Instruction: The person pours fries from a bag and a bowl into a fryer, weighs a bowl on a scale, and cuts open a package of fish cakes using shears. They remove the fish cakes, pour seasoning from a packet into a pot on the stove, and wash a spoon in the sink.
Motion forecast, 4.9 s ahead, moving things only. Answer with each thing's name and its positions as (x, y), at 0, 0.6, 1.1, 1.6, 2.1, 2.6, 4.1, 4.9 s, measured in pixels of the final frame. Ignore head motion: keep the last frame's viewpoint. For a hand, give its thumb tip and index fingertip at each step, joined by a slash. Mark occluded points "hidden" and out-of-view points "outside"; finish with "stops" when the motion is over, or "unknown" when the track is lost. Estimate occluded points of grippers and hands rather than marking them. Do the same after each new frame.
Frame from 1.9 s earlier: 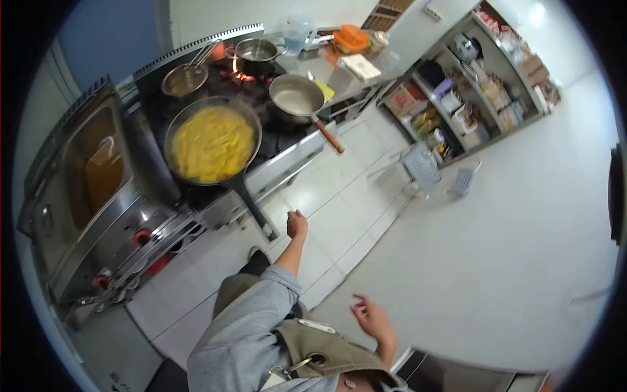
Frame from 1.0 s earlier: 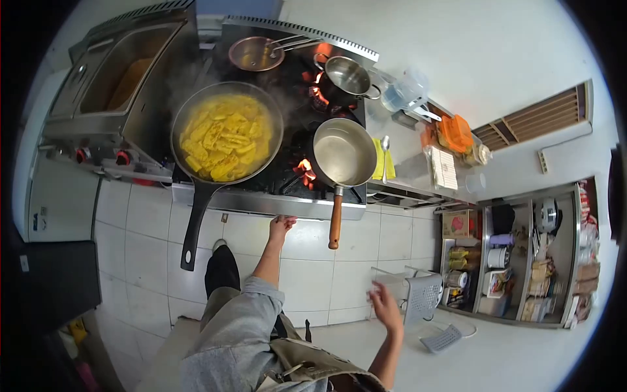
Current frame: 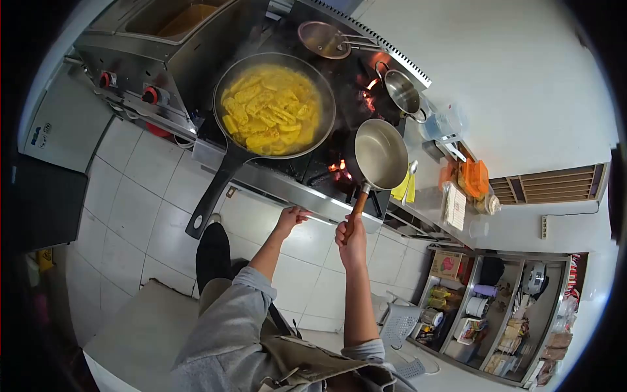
left hand: (299, 204)/(306, 211) (228, 191)/(236, 192) (229, 182)/(226, 182) (205, 274)/(202, 270) (110, 226)/(111, 226) (115, 275)/(119, 276) (72, 284)/(75, 284) (72, 337)/(74, 336)
right hand: (360, 214)/(348, 218) (325, 284)/(309, 285) (313, 296)/(301, 299) (285, 322)/(284, 324) (199, 238)/(204, 237) (141, 191)/(145, 190) unknown

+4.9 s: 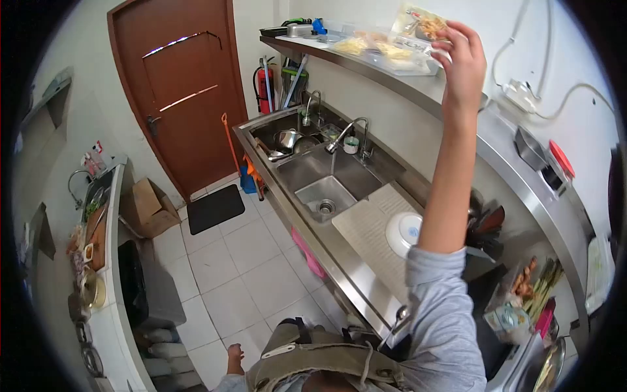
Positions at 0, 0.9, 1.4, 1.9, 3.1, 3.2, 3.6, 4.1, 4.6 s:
clear plastic fries bag: (351, 44) (358, 47) (303, 1) (343, 110) hidden hidden hidden hidden hidden
left hand: (239, 344)/(240, 345) (239, 169)/(240, 171) (279, 72)/(295, 71) (319, 112)/(339, 118) (540, 348)/(545, 319) (544, 342)/(538, 333) unknown
right hand: (452, 31)/(446, 23) (366, 38)/(375, 42) outside (340, 61)/(350, 53) unknown

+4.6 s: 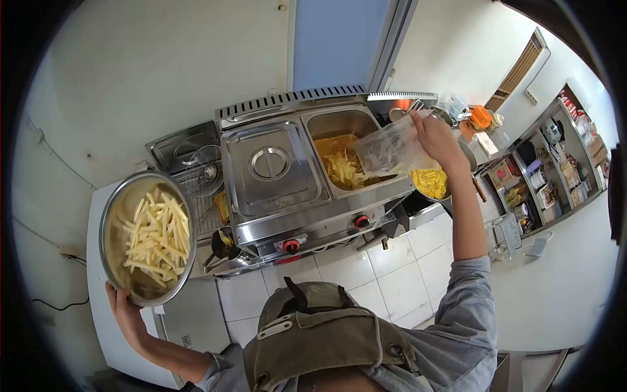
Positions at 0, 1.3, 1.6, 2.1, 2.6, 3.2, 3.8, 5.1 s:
clear plastic fries bag: (392, 149) (385, 118) (384, 122) (384, 124) (374, 96) (417, 75) (473, 83) (414, 201)
stainless steel bowl: (148, 238) (318, 129) (313, 129) (313, 130) (314, 132) (327, 130) (364, 121) (309, 233)
left hand: (121, 289)/(116, 277) (277, 126)/(275, 121) (273, 126)/(269, 121) (275, 129)/(271, 124) (277, 129)/(273, 123) (296, 123)/(287, 117) (346, 128)/(350, 122) (265, 234)/(245, 219)
right hand: (411, 114)/(423, 134) (387, 77)/(397, 86) (387, 73)/(395, 79) (382, 69)/(393, 72) (386, 53)/(388, 59) (470, 55)/(455, 49) (544, 79)/(522, 66) (477, 186)/(454, 187)

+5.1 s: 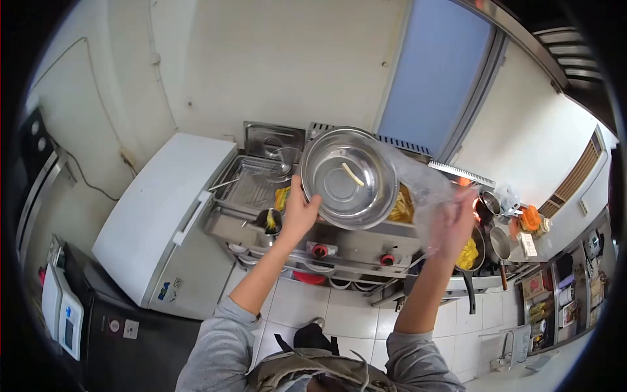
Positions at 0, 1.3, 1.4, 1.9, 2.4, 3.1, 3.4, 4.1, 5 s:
clear plastic fries bag: (423, 196) (275, 366) (261, 385) outside hidden hidden hidden hidden hidden
stainless steel bowl: (349, 179) (270, 321) (242, 339) outside hidden hidden hidden hidden (46, 289)
left hand: (316, 196)/(308, 179) (259, 358)/(240, 354) (242, 373)/(226, 371) outside unknown
right hand: (472, 198)/(455, 194) (385, 226)/(393, 205) (306, 265)/(304, 246) outside unknown

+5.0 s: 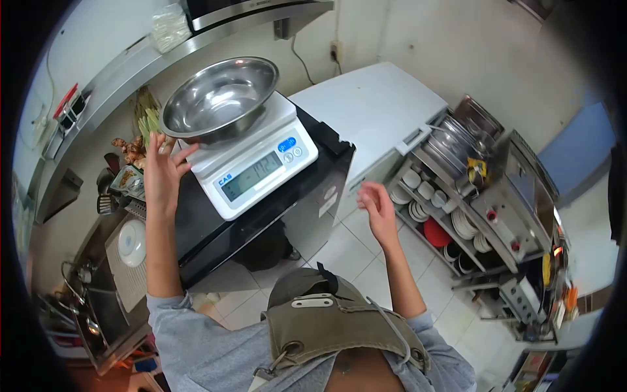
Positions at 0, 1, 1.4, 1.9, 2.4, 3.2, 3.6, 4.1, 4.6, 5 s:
stainless steel bowl: (219, 100) (202, 127) (201, 125) (208, 115) (208, 114) (209, 113) (212, 111) (215, 108) (304, 31) (369, 50)
white digital scale: (250, 155) (258, 147) (255, 150) (255, 150) (257, 146) (257, 146) (255, 147) (265, 138) (373, 69) (408, 78)
left hand: (158, 135)/(172, 134) (184, 174)/(197, 169) (179, 177)/(195, 172) (178, 168)/(194, 161) (179, 172)/(196, 161) (181, 170)/(198, 160) (180, 170)/(195, 161) (172, 170)/(177, 165) (275, 81)/(289, 82) (353, 53)/(344, 54)
right hand: (364, 195)/(363, 185) (296, 137)/(282, 105) (296, 152)/(287, 100) (298, 153)/(286, 102) (298, 148)/(288, 99) (298, 149)/(288, 100) (299, 148)/(286, 101) (309, 140)/(294, 94) (402, 71)/(383, 49) (420, 78)/(410, 66)

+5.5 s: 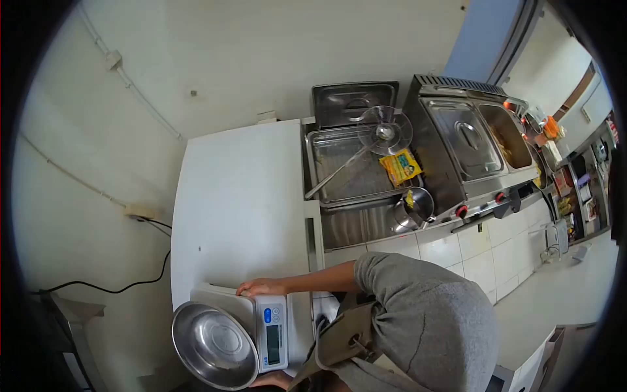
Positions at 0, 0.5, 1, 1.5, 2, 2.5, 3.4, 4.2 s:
stainless steel bowl: (215, 345) (202, 343) stops
left hand: (195, 391)/(182, 384) (206, 382)/(192, 374) outside (351, 369)/(344, 365) (523, 251)/(520, 246) (537, 226)/(533, 228) (534, 226)/(530, 225) (529, 203)/(527, 205)
right hand: (247, 296)/(239, 297) (237, 302)/(225, 300) (394, 306)/(395, 294) (446, 328)/(442, 329) (478, 330)/(474, 333) (510, 315)/(504, 316) (545, 290)/(542, 292) (552, 270)/(550, 273)

